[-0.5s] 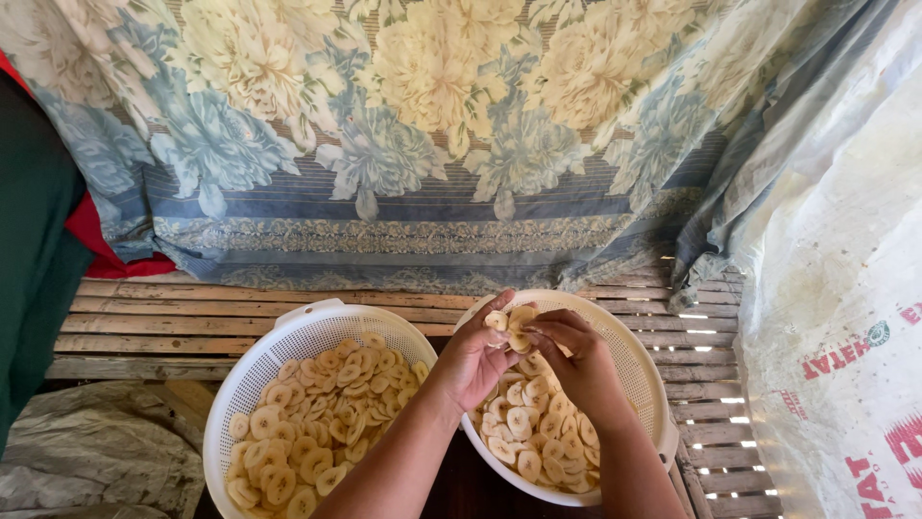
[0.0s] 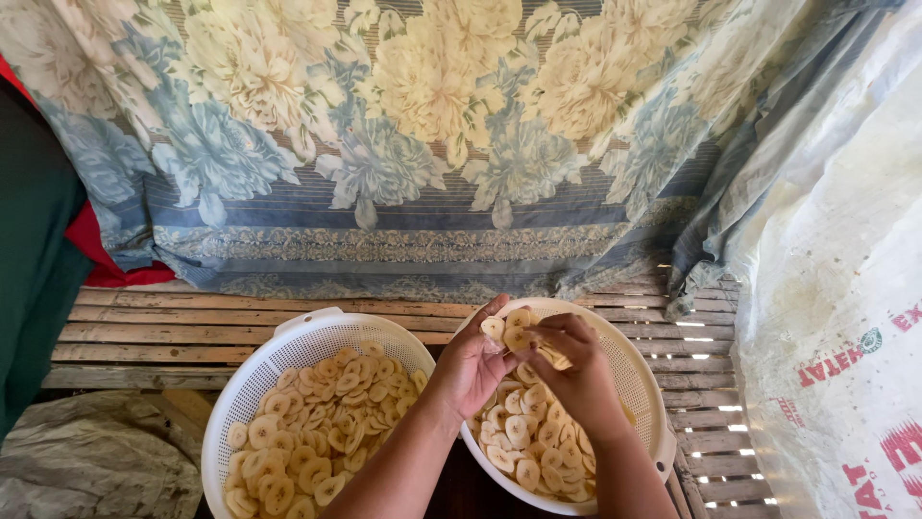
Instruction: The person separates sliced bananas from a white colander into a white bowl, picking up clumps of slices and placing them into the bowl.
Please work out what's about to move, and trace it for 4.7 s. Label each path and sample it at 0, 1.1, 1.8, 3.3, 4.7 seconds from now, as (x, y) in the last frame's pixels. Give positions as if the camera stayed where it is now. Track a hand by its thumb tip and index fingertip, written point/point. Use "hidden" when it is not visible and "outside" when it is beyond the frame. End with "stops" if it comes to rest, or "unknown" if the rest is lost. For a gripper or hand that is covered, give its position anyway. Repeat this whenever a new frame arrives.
left hand: (499, 337)/(506, 296) (531, 341)/(533, 321) (520, 362)/(526, 312) (523, 347)/(524, 319) (511, 336)/(510, 308)
right hand: (520, 352)/(524, 332) (551, 332)/(551, 320) (542, 344)/(540, 324) (549, 337)/(547, 324) (535, 350)/(529, 325)

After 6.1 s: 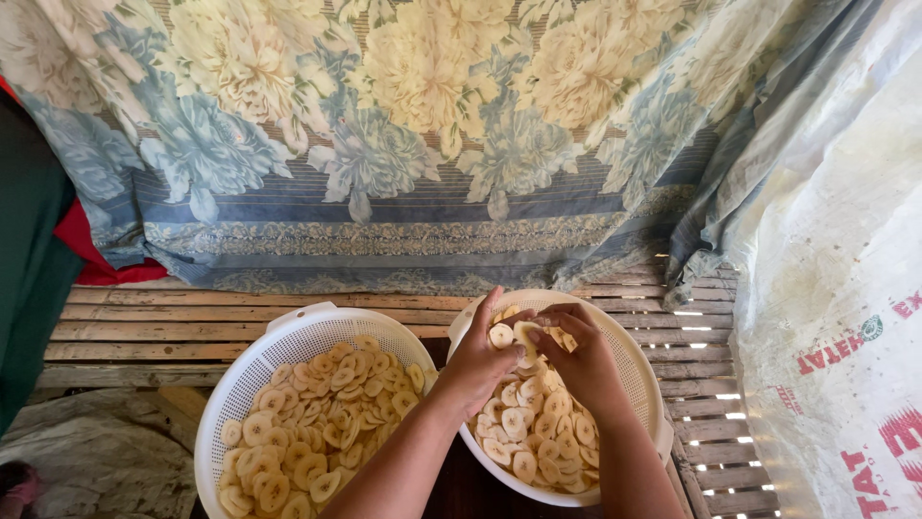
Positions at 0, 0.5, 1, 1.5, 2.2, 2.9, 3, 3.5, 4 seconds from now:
clump of banana slices: (514, 337) (507, 337) (503, 339) (514, 345) (516, 351) (525, 339) (538, 325) (532, 328) (532, 330)
left hand: (521, 351)/(496, 291) (508, 357)/(493, 286) (514, 360)/(497, 287) (525, 366)/(507, 286) (519, 376)/(516, 299) (529, 365)/(506, 293) (525, 351)/(518, 306) (519, 333)/(527, 332) (517, 330)/(524, 332)
right hand: (534, 334)/(535, 319) (536, 337)/(534, 323) (543, 332)/(547, 328) (522, 345)/(521, 335) (523, 350)/(521, 336) (533, 341)/(530, 338) (552, 325)/(546, 321) stops

